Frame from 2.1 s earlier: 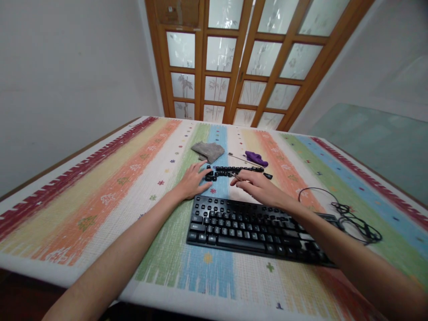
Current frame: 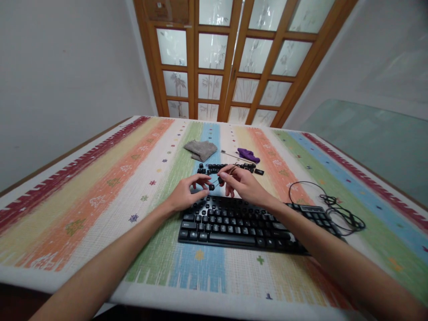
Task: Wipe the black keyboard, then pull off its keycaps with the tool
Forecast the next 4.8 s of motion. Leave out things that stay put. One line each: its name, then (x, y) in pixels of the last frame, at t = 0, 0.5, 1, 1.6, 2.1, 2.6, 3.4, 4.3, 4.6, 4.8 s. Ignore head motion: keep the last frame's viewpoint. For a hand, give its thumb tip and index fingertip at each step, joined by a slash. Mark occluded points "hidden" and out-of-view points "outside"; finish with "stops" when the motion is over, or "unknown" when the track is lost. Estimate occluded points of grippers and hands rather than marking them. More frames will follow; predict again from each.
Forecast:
wire keycap puller: (222, 179) (224, 183) (225, 183) (221, 187) (227, 184) (230, 178) (235, 174) (241, 178) (240, 186) (239, 186)
black keycap: (211, 187) (213, 187) (215, 186) (211, 186) (211, 184) (212, 182) (210, 184) (212, 175) stops
left hand: (210, 191)/(212, 180) (214, 191)/(213, 187) (214, 190)/(211, 188) (213, 188)/(206, 185) (213, 187)/(205, 185) (214, 186)/(205, 181) (211, 185)/(210, 183) (213, 177)/(215, 177) stops
right hand: (220, 175)/(218, 179) (222, 181)/(219, 183) (223, 180)/(219, 182) (217, 189)/(213, 187) (223, 183)/(218, 182) (232, 177)/(224, 176) (234, 170)/(231, 172) (240, 175)/(235, 179) (234, 186)/(234, 193) (233, 188)/(232, 194)

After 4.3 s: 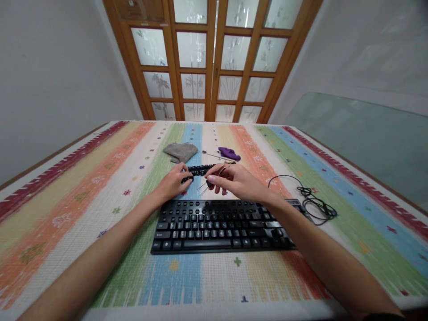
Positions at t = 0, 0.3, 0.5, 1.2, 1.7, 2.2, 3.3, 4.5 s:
wire keycap puller: (211, 181) (210, 189) (209, 190) (209, 190) (202, 195) (194, 196) (194, 191) (219, 197)
left hand: (191, 180)/(194, 180) (191, 181)/(194, 181) (191, 180)/(193, 180) (190, 179)/(192, 178) (180, 191)/(183, 192) (179, 197)/(184, 196) (178, 197)/(185, 196) (205, 206)/(205, 205)
right hand: (207, 179)/(206, 183) (202, 191)/(205, 197) (201, 193)/(203, 198) (202, 193)/(204, 199) (193, 196)/(197, 202) (183, 197)/(191, 204) (186, 188)/(191, 198) (216, 195)/(212, 198)

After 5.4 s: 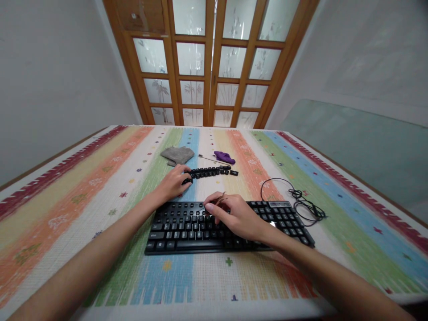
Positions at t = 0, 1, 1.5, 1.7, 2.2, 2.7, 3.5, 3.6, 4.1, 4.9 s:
wire keycap puller: (213, 207) (189, 200) (202, 190) (205, 192) (216, 192) (212, 207) (194, 204) (198, 198) (215, 186) (223, 185)
black keycap: hidden hidden (192, 200) (193, 199) (191, 181) hidden hidden hidden hidden hidden
black keycap: hidden hidden hidden hidden hidden hidden hidden (194, 218) (204, 197) (211, 185)
left hand: (190, 182)/(190, 182) (184, 185)/(187, 183) (195, 201)/(198, 194) (198, 208)/(199, 198) (200, 189)/(198, 185) (198, 184)/(197, 181) (198, 183)/(196, 181) (197, 182)/(196, 181) (197, 184)/(195, 181) (213, 191)/(210, 184)
right hand: (206, 206)/(206, 215) (181, 199)/(186, 208) (197, 185)/(197, 193) (203, 188)/(201, 192) (210, 187)/(211, 196) (205, 208)/(206, 217) (186, 202)/(191, 210) (191, 193)/(195, 203) (212, 180)/(212, 189) (223, 183)/(218, 185)

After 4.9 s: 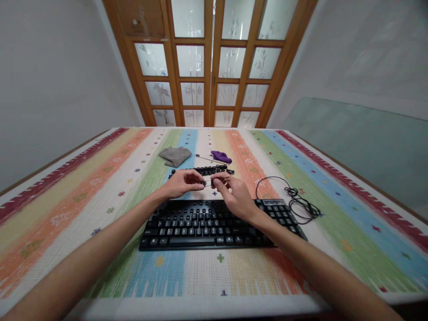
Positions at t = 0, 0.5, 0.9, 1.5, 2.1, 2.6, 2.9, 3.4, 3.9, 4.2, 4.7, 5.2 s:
wire keycap puller: (215, 183) (219, 184) (220, 185) (207, 203) (191, 213) (206, 194) (214, 187) (217, 182) (222, 181) stops
black keycap: hidden hidden hidden hidden hidden (196, 214) (201, 201) (206, 186) (211, 186) stops
left hand: (206, 189)/(204, 183) (208, 188)/(208, 188) (200, 183)/(199, 183) (197, 181)/(196, 180) (194, 182)/(195, 180) (196, 182)/(197, 180) (196, 180)/(197, 180) (199, 186)/(206, 175) (214, 195)/(218, 179) (214, 192)/(214, 186) (216, 194)/(217, 185) (212, 193)/(214, 183)
right hand: (215, 181)/(210, 183) (217, 177)/(215, 184) (217, 177)/(216, 185) (199, 203)/(201, 214) (186, 216)/(189, 220) (198, 187)/(200, 198) (207, 181)/(209, 190) (216, 179)/(212, 181) (221, 179)/(217, 181) stops

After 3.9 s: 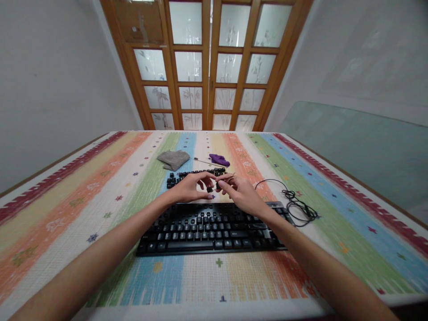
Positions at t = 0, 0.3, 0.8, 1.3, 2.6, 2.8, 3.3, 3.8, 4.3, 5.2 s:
wire keycap puller: (220, 185) (221, 186) (220, 187) (221, 185) (220, 193) (219, 196) (220, 198) (218, 209) (213, 214) (199, 199)
black keycap: (209, 189) (211, 189) (210, 189) (209, 190) hidden hidden hidden (198, 182) stops
left hand: (213, 198)/(217, 182) (212, 196)/(213, 189) (214, 198)/(216, 188) (211, 197)/(212, 187) (201, 184)/(203, 183) (200, 185)/(202, 182) (198, 183)/(200, 179) (161, 184)/(161, 188) (170, 197)/(165, 206) (171, 197)/(164, 207)
right hand: (219, 182)/(215, 184) (220, 182)/(216, 185) (220, 184)/(214, 185) (220, 183)/(215, 184) (217, 189)/(217, 195) (217, 191)/(216, 198) (217, 194)/(215, 200) (213, 206)/(215, 217) (209, 211)/(209, 218) (193, 196)/(199, 207)

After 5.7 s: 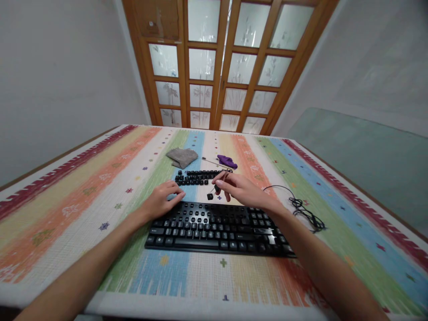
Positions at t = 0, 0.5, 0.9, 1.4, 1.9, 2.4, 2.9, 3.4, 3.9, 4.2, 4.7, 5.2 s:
wire keycap puller: (219, 185) (229, 179) (232, 176) (224, 173) (225, 174) (226, 170) (227, 174) (228, 174) (229, 171) (229, 172) (236, 168) (235, 168)
black keycap: (210, 196) (217, 186) (222, 181) (217, 176) (217, 179) (219, 175) (218, 178) (219, 178) (220, 175) (220, 176) (216, 174) (213, 181)
left hand: (184, 195)/(184, 198) (217, 190)/(217, 183) (225, 187)/(224, 184) (220, 180)/(224, 175) (218, 185)/(219, 179) (219, 181)/(219, 175) (220, 186)/(222, 182) (222, 184)/(221, 180) (222, 180)/(221, 176) (221, 181)/(219, 179) (217, 178)/(216, 177) (213, 184)/(215, 183)
right hand: (215, 183)/(214, 188) (228, 176)/(223, 181) (230, 175)/(224, 178) (225, 170)/(220, 172) (225, 172)/(220, 175) (228, 168)/(224, 171) (229, 173)/(222, 176) (228, 174)/(221, 176) (229, 170)/(223, 172) (229, 170)/(224, 172) (233, 166)/(232, 172) (231, 168)/(232, 176)

